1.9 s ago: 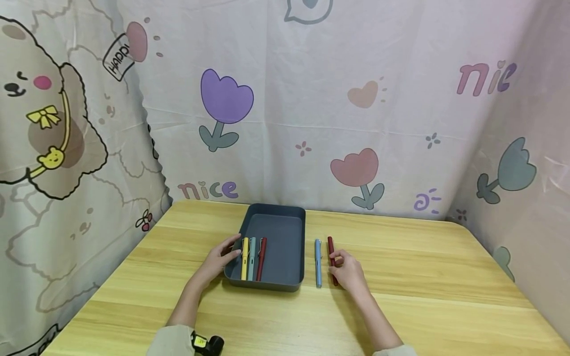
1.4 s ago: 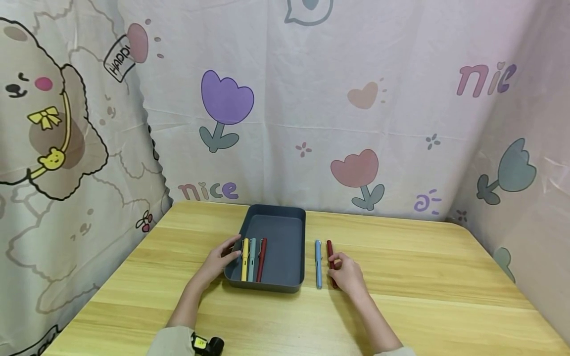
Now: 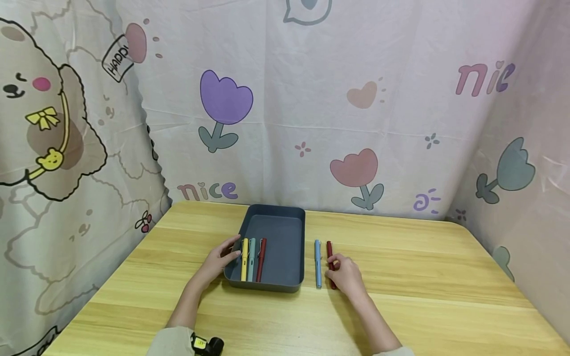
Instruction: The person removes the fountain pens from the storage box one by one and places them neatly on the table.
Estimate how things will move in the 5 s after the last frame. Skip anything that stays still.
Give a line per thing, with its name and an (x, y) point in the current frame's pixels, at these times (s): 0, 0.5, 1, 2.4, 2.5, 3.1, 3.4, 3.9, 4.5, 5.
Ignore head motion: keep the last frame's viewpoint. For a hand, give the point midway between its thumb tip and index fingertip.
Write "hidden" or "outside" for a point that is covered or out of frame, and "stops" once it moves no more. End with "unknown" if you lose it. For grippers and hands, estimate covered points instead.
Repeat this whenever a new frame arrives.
right hand: (322, 271) (322, 271) (324, 267) (276, 259) (269, 259) (252, 265) (251, 268) stops

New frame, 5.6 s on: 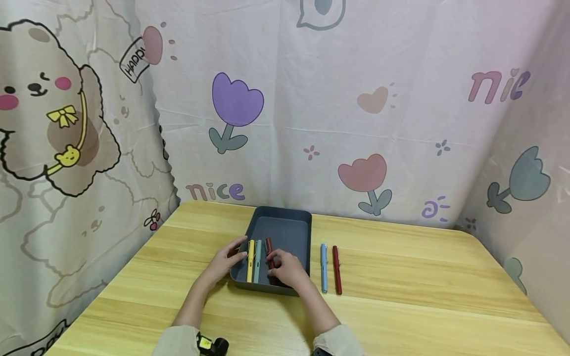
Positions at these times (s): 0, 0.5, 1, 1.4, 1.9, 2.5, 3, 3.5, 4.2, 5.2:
dark red fountain pen: (271, 261) (273, 259) (274, 259) (275, 258) (275, 255) (287, 252) (298, 251) (311, 251) (327, 252) (345, 254)
right hand: (261, 269) (263, 266) (265, 266) (266, 266) (267, 264) (278, 260) (291, 258) (303, 257) (320, 258) (339, 261)

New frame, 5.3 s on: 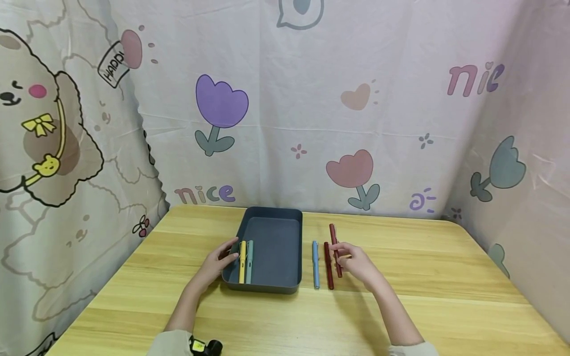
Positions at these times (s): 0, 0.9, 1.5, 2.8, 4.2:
dark red fountain pen: (336, 250) (343, 256) (343, 261) stops
right hand: (331, 257) (340, 262) (339, 267) stops

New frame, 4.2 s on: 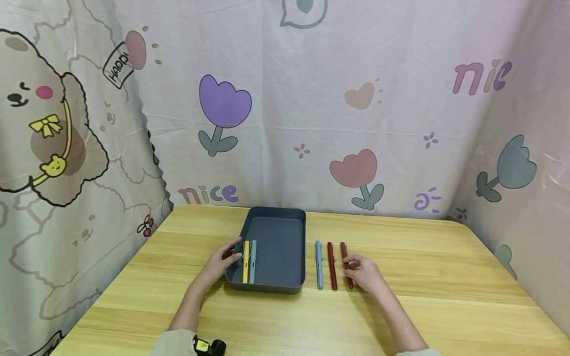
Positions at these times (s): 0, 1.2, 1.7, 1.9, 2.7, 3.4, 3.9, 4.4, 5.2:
right hand: (340, 270) (339, 272) (339, 272) (339, 272) (338, 273) (339, 273) (339, 271) (337, 266) (307, 261)

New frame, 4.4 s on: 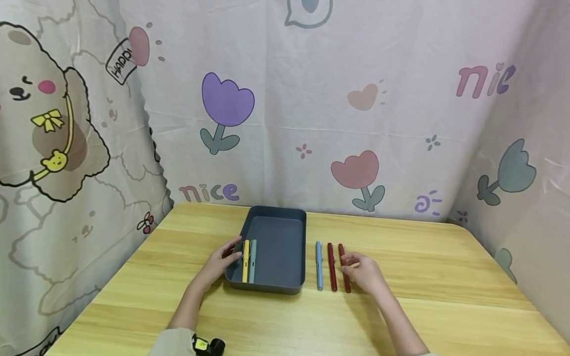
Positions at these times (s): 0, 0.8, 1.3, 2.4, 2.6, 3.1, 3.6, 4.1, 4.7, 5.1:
right hand: (338, 266) (308, 262) (284, 263) (244, 270) (241, 273) (244, 275) (248, 274) (251, 270) stops

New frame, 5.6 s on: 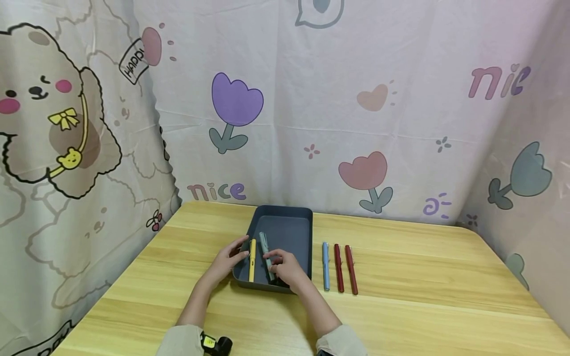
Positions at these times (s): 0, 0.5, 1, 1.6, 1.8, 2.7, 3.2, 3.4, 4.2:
gray-green fountain pen: (267, 257) (266, 259) (268, 255) (274, 249) (278, 248) (303, 248) (317, 248) (322, 249) (338, 251)
right hand: (260, 265) (259, 266) (261, 264) (267, 258) (271, 257) (298, 256) (311, 257) (316, 258) (333, 259)

